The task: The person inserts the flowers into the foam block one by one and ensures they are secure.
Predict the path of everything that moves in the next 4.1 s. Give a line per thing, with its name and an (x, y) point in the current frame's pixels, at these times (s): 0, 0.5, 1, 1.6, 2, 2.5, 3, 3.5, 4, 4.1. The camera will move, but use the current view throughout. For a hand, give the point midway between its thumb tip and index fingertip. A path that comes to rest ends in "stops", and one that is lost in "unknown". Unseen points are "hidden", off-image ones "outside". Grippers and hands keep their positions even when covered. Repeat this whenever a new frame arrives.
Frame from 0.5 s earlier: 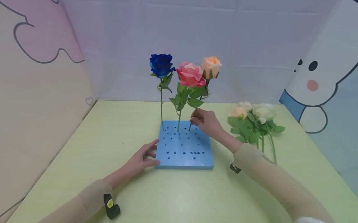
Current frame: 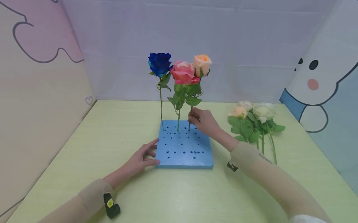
right hand: (188, 119) (188, 119) (189, 118) (189, 117) (191, 116) (200, 116) (221, 119) (236, 128) (243, 139) (244, 140)

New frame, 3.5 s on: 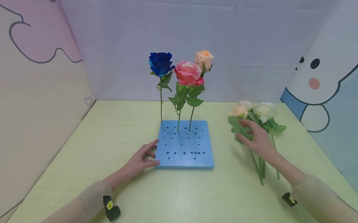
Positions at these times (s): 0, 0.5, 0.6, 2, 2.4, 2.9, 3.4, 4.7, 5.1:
large peach rose: (243, 126) (243, 126) (243, 126) (237, 129) (234, 123) (232, 108) (223, 95) (213, 76) (212, 76)
right hand: (237, 128) (245, 140) (245, 141) (244, 149) (241, 143) (237, 130) (227, 121) (206, 107) (205, 108)

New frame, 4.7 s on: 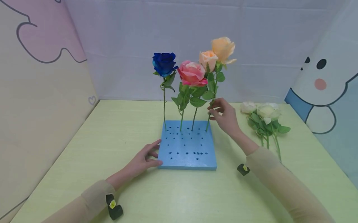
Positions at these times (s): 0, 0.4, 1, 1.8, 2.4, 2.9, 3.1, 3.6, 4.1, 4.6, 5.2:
large peach rose: (216, 76) (216, 77) (217, 80) (219, 85) stops
right hand: (210, 107) (208, 108) (207, 112) (207, 116) (206, 117) (206, 116) (206, 116) (206, 115) (212, 114) (225, 115) (246, 119)

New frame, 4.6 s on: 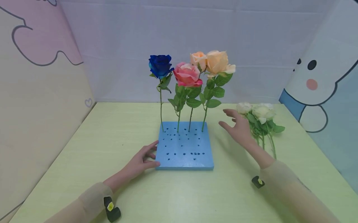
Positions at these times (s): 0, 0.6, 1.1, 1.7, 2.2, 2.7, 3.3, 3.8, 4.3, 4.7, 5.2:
cream rose with pink center: (267, 127) (267, 127) (267, 127) (267, 127) (267, 127) (271, 118) (265, 102) (256, 84) (230, 77) (204, 85) (184, 93)
right hand: (221, 116) (242, 119) (263, 123) (271, 136) (272, 145) (272, 137) (264, 123) (252, 112) (226, 109) (202, 116) (181, 122)

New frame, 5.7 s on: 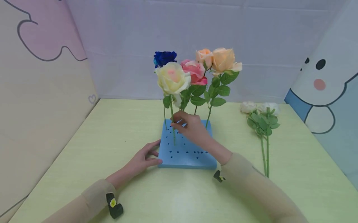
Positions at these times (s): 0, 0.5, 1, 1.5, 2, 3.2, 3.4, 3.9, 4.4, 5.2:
cream rose with pink center: (171, 98) (168, 99) (168, 100) (168, 101) (166, 102) (167, 103) (169, 104) (165, 103) stops
right hand: (171, 123) (165, 123) (165, 126) (165, 127) (165, 129) (165, 129) (165, 129) (164, 130) (165, 130) (169, 128)

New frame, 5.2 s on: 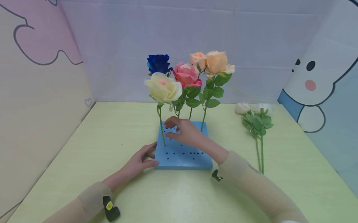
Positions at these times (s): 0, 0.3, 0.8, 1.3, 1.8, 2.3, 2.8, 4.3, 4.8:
right hand: (164, 130) (170, 129) (189, 125) (215, 123) (242, 125) (258, 128) (259, 132) (266, 137) (268, 138)

